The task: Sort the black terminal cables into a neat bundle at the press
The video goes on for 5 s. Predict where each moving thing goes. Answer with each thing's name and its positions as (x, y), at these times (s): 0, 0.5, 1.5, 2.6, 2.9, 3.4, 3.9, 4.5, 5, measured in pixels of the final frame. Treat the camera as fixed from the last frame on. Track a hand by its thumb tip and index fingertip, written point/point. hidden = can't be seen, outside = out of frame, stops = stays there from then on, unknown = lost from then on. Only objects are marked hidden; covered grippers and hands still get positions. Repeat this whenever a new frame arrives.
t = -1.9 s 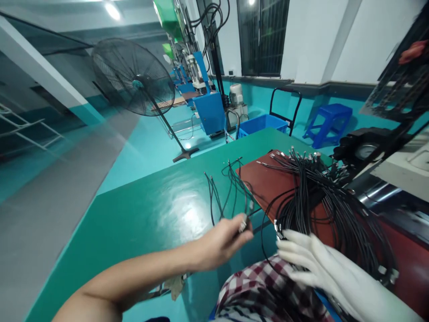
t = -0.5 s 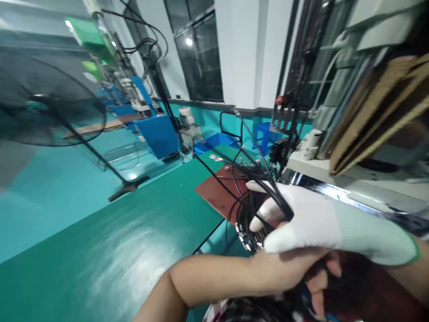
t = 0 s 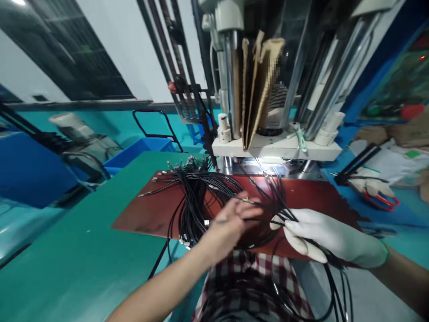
bunch of black cables with metal terminals: (314, 241) (338, 268) (280, 227) (284, 231) (281, 231) (278, 228) (277, 228) (276, 229) (273, 226)
slotted metal fixture bar: hidden hidden (260, 175) (244, 180) (254, 187) (255, 187) (254, 191) (256, 187) (258, 189)
left hand: (248, 221)/(249, 198) (261, 160)/(278, 174) (253, 178)/(251, 176) (235, 180)/(230, 189) (259, 184)/(255, 194) (257, 183)/(255, 193) (257, 186)/(255, 195) (258, 187)/(252, 196) (259, 189)/(253, 199)
right hand: (284, 226)/(292, 247) (323, 275)/(305, 281) (259, 206)/(254, 208) (256, 209)/(258, 215) (253, 208)/(255, 218) (251, 203)/(251, 208) (251, 205)/(252, 211) (251, 204)/(253, 213) (253, 203)/(255, 215)

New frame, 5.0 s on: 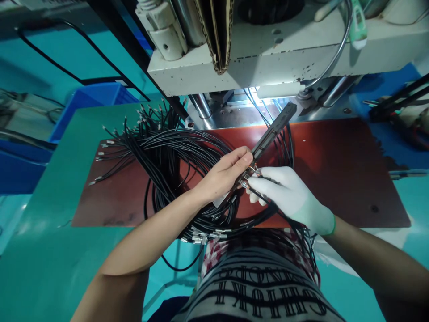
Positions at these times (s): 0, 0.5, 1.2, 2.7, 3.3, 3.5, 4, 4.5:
bunch of black cables with metal terminals: (284, 215) (284, 206) (283, 202) (284, 206) stops
slotted metal fixture bar: (256, 154) (254, 151) (253, 153) (252, 156) (252, 157) (253, 157) (254, 156) (257, 164)
left hand: (259, 153)/(249, 170) (257, 153)/(246, 167) (253, 153)/(247, 167) (255, 155)/(246, 169) (253, 156)/(243, 170) (258, 161)/(245, 172) (255, 157)/(245, 171) (259, 167)/(246, 178)
right hand: (250, 178)/(253, 196) (261, 168)/(259, 168) (262, 170)/(256, 182) (260, 181)/(264, 182) (254, 174)/(261, 172) (252, 172)/(258, 169) (267, 173)/(260, 175) (260, 170)/(269, 185)

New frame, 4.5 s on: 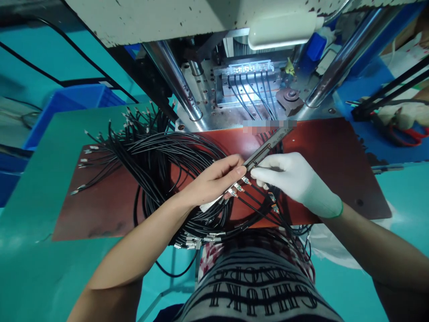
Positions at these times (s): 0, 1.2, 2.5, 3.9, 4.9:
right hand: (251, 171)/(260, 185) (262, 171)/(260, 180) (265, 170)/(267, 174) (272, 163)/(275, 176) (265, 180)/(266, 178)

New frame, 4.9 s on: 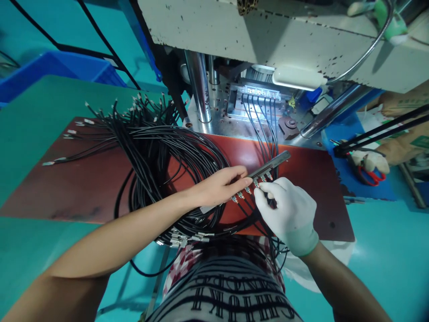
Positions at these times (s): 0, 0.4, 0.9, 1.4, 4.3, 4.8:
bunch of black cables with metal terminals: (265, 211) (262, 214) (260, 217) (276, 215) (295, 196) (295, 196)
slotted metal fixture bar: (248, 180) (248, 180) (249, 180) (254, 183) (268, 157) (268, 157)
bunch of black cables with connector ends: (269, 148) (269, 148) (269, 148) (269, 148) (282, 158) (273, 200)
left hand: (255, 180)/(241, 188) (254, 180)/(241, 188) (254, 180)/(241, 189) (271, 180)/(256, 187) (284, 132)/(289, 135) (277, 174)/(279, 179)
right hand: (261, 189)/(261, 188) (261, 189)/(262, 189) (246, 197)/(244, 197) unknown

